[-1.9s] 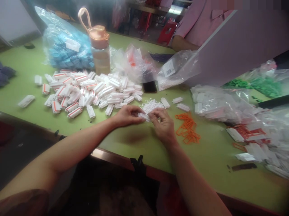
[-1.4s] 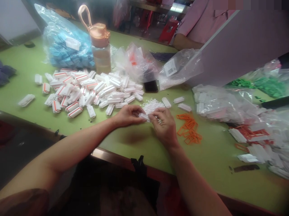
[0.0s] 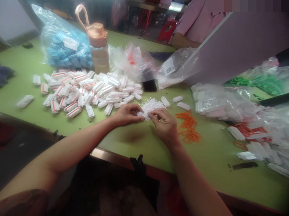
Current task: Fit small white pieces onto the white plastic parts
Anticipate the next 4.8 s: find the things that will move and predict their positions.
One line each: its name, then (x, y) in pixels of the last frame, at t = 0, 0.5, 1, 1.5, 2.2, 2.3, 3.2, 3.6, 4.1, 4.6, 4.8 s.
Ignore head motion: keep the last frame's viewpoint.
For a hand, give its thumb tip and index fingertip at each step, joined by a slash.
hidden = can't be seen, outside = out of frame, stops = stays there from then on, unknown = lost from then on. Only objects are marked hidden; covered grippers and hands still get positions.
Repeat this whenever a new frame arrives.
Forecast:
right hand: (150, 114)/(148, 116) (146, 116)/(144, 116) (149, 114)/(148, 118) (148, 115)/(147, 117) (147, 117)/(145, 118) (147, 117)/(145, 118) (148, 115)/(145, 114) (147, 117)/(143, 115) (151, 116)/(145, 113) (149, 117)/(148, 118) (156, 114)/(155, 116)

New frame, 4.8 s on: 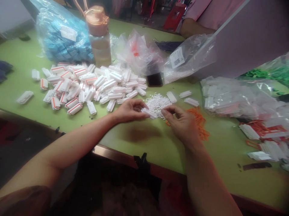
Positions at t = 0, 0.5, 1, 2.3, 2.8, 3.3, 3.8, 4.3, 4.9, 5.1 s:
white rectangular plastic part: (149, 113) (146, 104) (146, 105) (148, 113) (146, 112) (145, 110) (145, 106) (149, 114) (146, 114) (146, 113)
left hand: (150, 117)/(147, 110) (147, 108)/(143, 102) (146, 109)/(143, 103) (150, 119)/(148, 112) (149, 117)/(147, 111) (148, 114)/(146, 110) (147, 111)/(142, 104) (150, 119)/(147, 112) (150, 121)/(147, 114) (149, 118)/(146, 113)
right hand: (162, 111)/(161, 113) (156, 115)/(154, 115) (156, 113)/(155, 115) (154, 112)/(152, 112) (154, 115)/(149, 111) (151, 115)/(146, 109) (159, 119)/(158, 121) (156, 113)/(154, 114) (152, 114)/(150, 115) (151, 117)/(147, 114)

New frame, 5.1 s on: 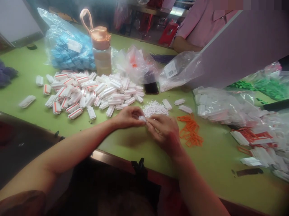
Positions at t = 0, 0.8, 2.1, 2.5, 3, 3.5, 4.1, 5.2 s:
left hand: (146, 124)/(143, 118) (145, 118)/(141, 112) (146, 127)/(143, 120) (146, 127)/(142, 118) (146, 125)/(142, 118) (146, 127)/(143, 119) (146, 125)/(142, 119) (144, 121)/(139, 115)
right hand: (148, 122)/(144, 119) (153, 117)/(154, 119) (145, 120)/(145, 122) (159, 118)/(158, 121) (154, 120)/(154, 122) (148, 118)/(148, 120) (147, 119)/(145, 119) (146, 121)/(141, 116)

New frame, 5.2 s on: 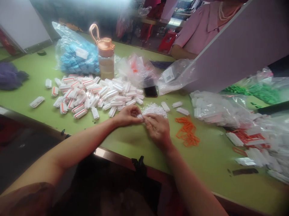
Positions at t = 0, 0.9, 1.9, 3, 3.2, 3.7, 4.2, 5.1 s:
right hand: (146, 121)/(142, 116) (160, 125)/(160, 126) (152, 120)/(153, 122) (156, 121)/(152, 118) (168, 119)/(166, 120) (163, 121)/(164, 124) (152, 119)/(152, 122) (155, 121)/(151, 115)

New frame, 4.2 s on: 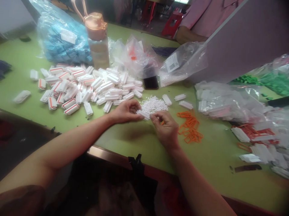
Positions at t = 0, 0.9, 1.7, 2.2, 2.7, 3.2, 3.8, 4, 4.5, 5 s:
white rectangular plastic part: (144, 114) (143, 112) (141, 110) (140, 111) (139, 115) (138, 115) (138, 115) (138, 116) (138, 116) (140, 113)
left hand: (144, 118)/(139, 111) (142, 115)/(137, 108) (143, 114)/(136, 107) (143, 115)/(136, 108) (144, 120)/(141, 114) (139, 120)/(136, 113) (139, 120)/(137, 113) (138, 120)/(137, 113) (138, 120)/(138, 113) (141, 117)/(140, 112)
right hand: (151, 115)/(151, 117) (154, 117)/(150, 110) (146, 117)/(144, 110) (143, 117)/(141, 109) (141, 120)/(138, 112) (172, 112)/(169, 116) (160, 120)/(158, 120) (158, 120)/(159, 123) (160, 122)/(160, 125) (162, 117)/(160, 118)

